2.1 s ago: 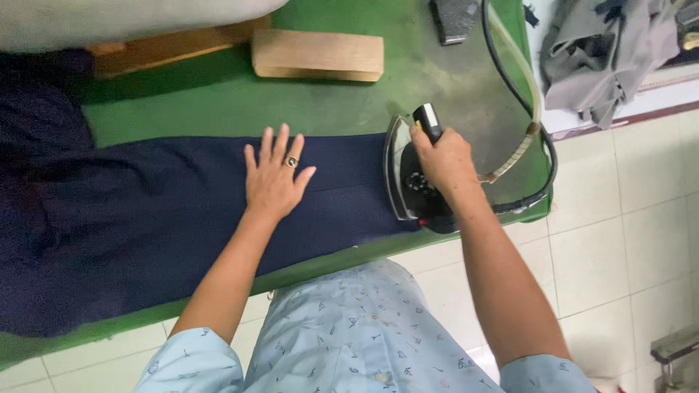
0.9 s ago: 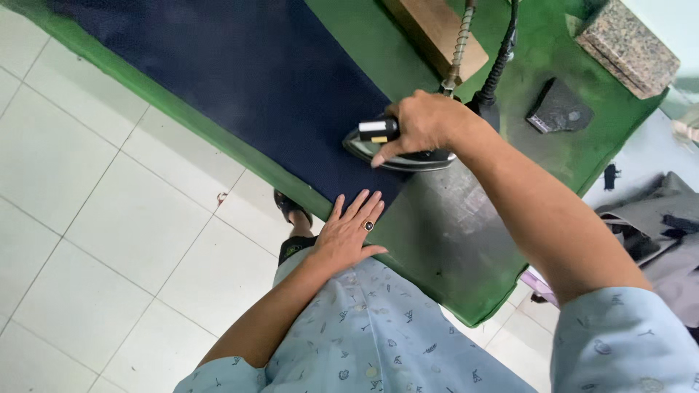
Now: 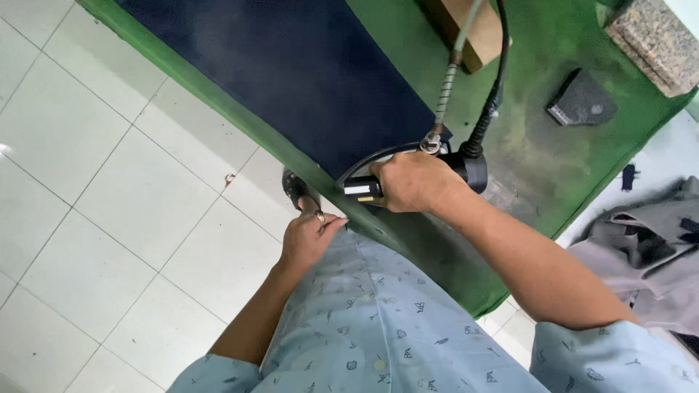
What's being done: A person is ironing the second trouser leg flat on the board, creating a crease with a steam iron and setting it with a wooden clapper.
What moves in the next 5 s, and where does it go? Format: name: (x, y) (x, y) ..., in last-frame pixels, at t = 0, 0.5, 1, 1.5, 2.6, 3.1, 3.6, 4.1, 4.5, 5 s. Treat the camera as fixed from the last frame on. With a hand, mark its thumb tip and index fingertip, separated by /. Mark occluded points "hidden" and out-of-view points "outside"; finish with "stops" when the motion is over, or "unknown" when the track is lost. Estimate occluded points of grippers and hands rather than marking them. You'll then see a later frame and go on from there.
steam iron with black handle: (406, 178) (406, 194) (372, 181) (342, 124) (293, 93) (302, 116) (341, 170) (381, 215) (385, 227) (367, 194)
left hand: (345, 225)/(338, 226) (294, 184)/(288, 185) (322, 125)/(339, 89) (293, 86)/(304, 57) (202, 89)/(196, 79) (376, 246)/(373, 199) (318, 220)/(324, 217) (329, 163)/(330, 162) (330, 182)/(324, 178) (239, 130)/(216, 144)
right hand: (376, 206)/(393, 191) (374, 218)/(384, 197) (332, 188)/(359, 189) (319, 108)/(356, 135) (267, 106)/(284, 100) (241, 111)/(281, 107) (287, 177)/(312, 153) (340, 229)/(374, 229) (352, 233)/(381, 239) (339, 187)/(373, 201)

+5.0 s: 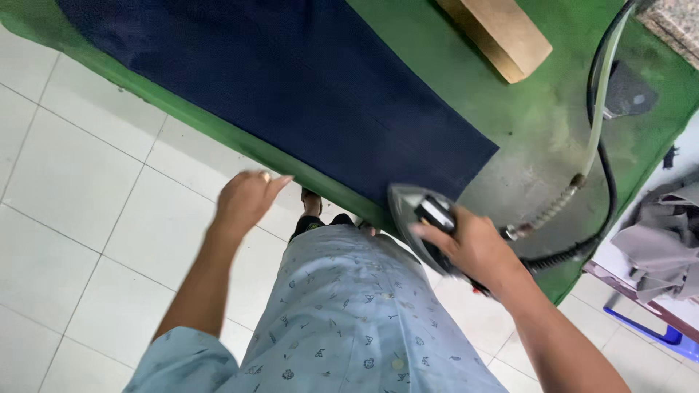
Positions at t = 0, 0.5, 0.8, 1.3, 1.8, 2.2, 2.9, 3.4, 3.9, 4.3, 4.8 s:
steam iron with black handle: (439, 235) (307, 142) (245, 112) (386, 157) (465, 207) (468, 195) (347, 169) (335, 127) (453, 139) (459, 148) (294, 67)
wooden clapper block: (497, 31) (497, 31) (497, 31) (497, 31) (497, 31) (497, 31) outside (288, 42) (263, 73) (284, 93) outside
left hand: (289, 183)/(265, 198) (206, 100)/(193, 66) (176, 66)/(166, 46) (313, 89)/(317, 48) (408, 163)/(429, 127) (427, 76)/(449, 37) (433, 6)/outside (272, 79)/(284, 17) (252, 97)/(279, 73) (269, 107)/(296, 90) (218, 15)/outside
right hand: (412, 234)/(442, 238) (254, 144)/(292, 149) (194, 121)/(230, 117) (359, 131)/(394, 146) (462, 177)/(479, 205) (405, 209)/(437, 194) (315, 190)/(311, 194) (299, 136)/(298, 149) (413, 154)/(417, 148) (410, 162)/(424, 151) (219, 57)/(258, 69)

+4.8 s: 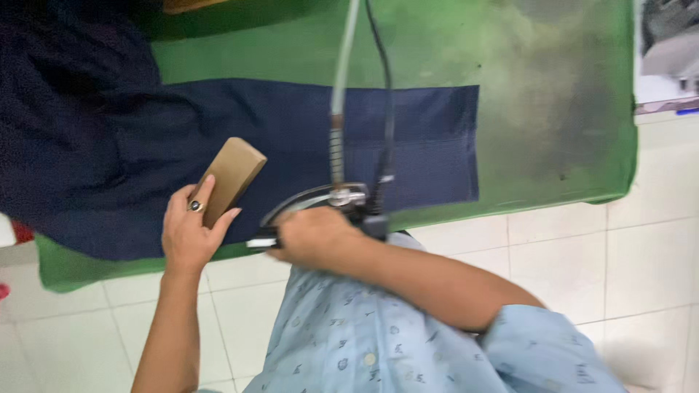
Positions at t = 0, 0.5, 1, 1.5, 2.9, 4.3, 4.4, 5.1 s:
steam iron with black handle: (315, 218) (451, 189) (522, 190) (585, 154) (367, 89) (325, 90) (330, 93) (480, 74)
wooden clapper block: (222, 186) (313, 202) (399, 202) (434, 189) (415, 195) (415, 195) (415, 195) (336, 134)
left hand: (238, 216)/(212, 180) (323, 230)/(322, 194) (402, 231)/(421, 203) (444, 217)/(464, 188) (286, 115)/(268, 85) (261, 102)/(226, 77) (260, 101)/(220, 80) (372, 156)/(366, 103)
right hand: (274, 256)/(294, 236) (435, 216)/(431, 206) (512, 209)/(510, 196) (555, 158)/(583, 157) (332, 85)/(361, 79) (285, 110)/(325, 91) (289, 106)/(331, 92) (448, 97)/(456, 82)

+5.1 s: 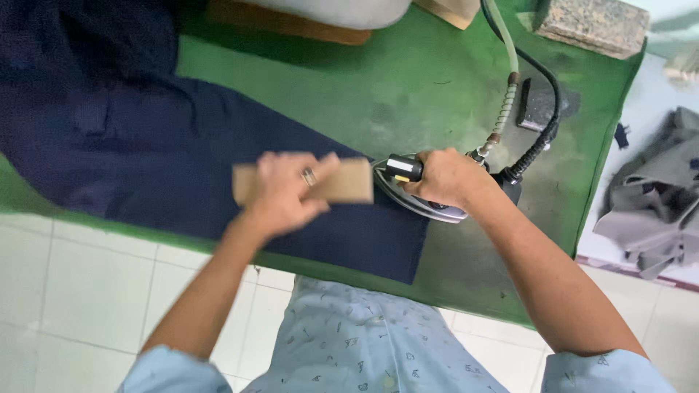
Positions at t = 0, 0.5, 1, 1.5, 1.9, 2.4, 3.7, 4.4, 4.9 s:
steam iron with black handle: (439, 188) (442, 174) (468, 190) (505, 224) (520, 231) (409, 213) (457, 288) (451, 297) (340, 268)
wooden clapper block: (304, 182) (297, 134) (348, 157) (382, 165) (401, 166) (291, 124) (406, 183) (330, 161) (230, 219)
left hand: (328, 214)/(339, 168) (324, 166)/(333, 135) (365, 192)/(377, 169) (402, 201)/(415, 178) (418, 198)/(426, 175) (319, 135)/(311, 99) (423, 215)/(447, 196) (356, 183)/(364, 157) (258, 234)/(257, 204)
right hand: (403, 196)/(421, 184) (392, 182)/(424, 178) (441, 182)/(462, 183) (483, 210)/(498, 212) (514, 213)/(529, 228) (374, 189)/(396, 199) (434, 282)/(454, 293) (422, 296)/(450, 303) (301, 301)/(329, 282)

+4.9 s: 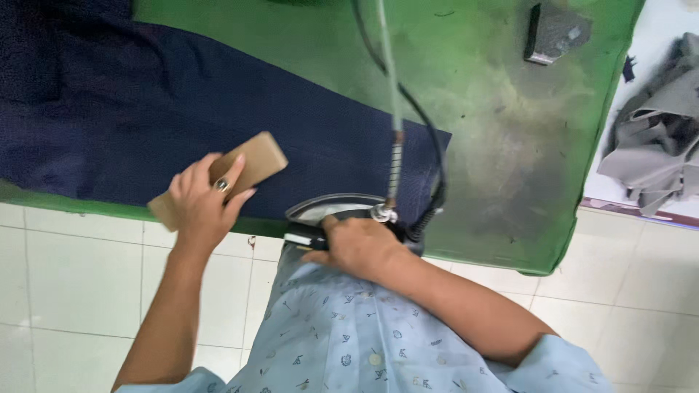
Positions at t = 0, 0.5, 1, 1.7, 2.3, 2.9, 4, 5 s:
steam iron with black handle: (347, 224) (452, 231) (346, 164) (421, 138) (517, 169) (576, 86) (558, 89) (543, 94)
wooden clapper block: (218, 181) (305, 223) (366, 226) (294, 156) (387, 127) (396, 186) (361, 14) (361, 14)
navy trousers: (147, 115) (147, 115) (147, 115) (147, 115) (147, 115) (147, 115) (129, 109) (83, 111)
left hand: (252, 196)/(247, 163) (327, 254)/(324, 242) (383, 258)/(401, 242) (320, 175)/(316, 161) (408, 156)/(431, 140) (428, 206)/(443, 188) (269, 135)/(265, 101) (228, 170)/(195, 147)
right hand: (309, 261)/(336, 239) (422, 251)/(452, 241) (297, 184)/(332, 169) (383, 134)/(417, 138) (516, 135)/(527, 165) (630, 17)/(614, 51) (412, 205)/(421, 211) (554, 43)/(559, 77)

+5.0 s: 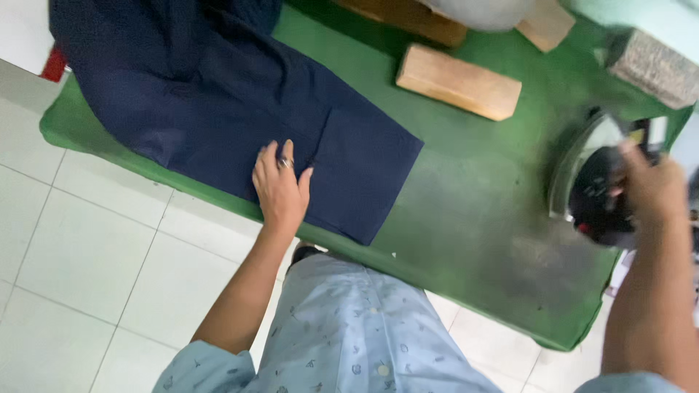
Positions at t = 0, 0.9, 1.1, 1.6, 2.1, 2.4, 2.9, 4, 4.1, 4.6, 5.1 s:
steam iron with black handle: (606, 180) (342, 107) (345, 135) (313, 175) (308, 191) (311, 200) (333, 142) (332, 137) (319, 163) (309, 202) (387, 134)
left hand: (315, 175)/(296, 149) (328, 208)/(303, 172) (324, 211)/(301, 176) (241, 204)/(220, 179) (315, 124)/(345, 114) (311, 117)/(346, 96) (314, 206)/(301, 165) (297, 217)/(292, 179) (261, 153)/(256, 125) (331, 124)/(352, 102) (334, 147)/(339, 105)
right hand: (622, 143)/(621, 170) (308, 79)/(346, 89) (318, 110)/(352, 122) (269, 171)/(311, 169) (264, 197)/(302, 195) (265, 217)/(301, 207) (302, 120)/(342, 127) (307, 103)/(342, 125) (288, 136)/(327, 151) (271, 192)/(308, 203) (390, 89)/(406, 126)

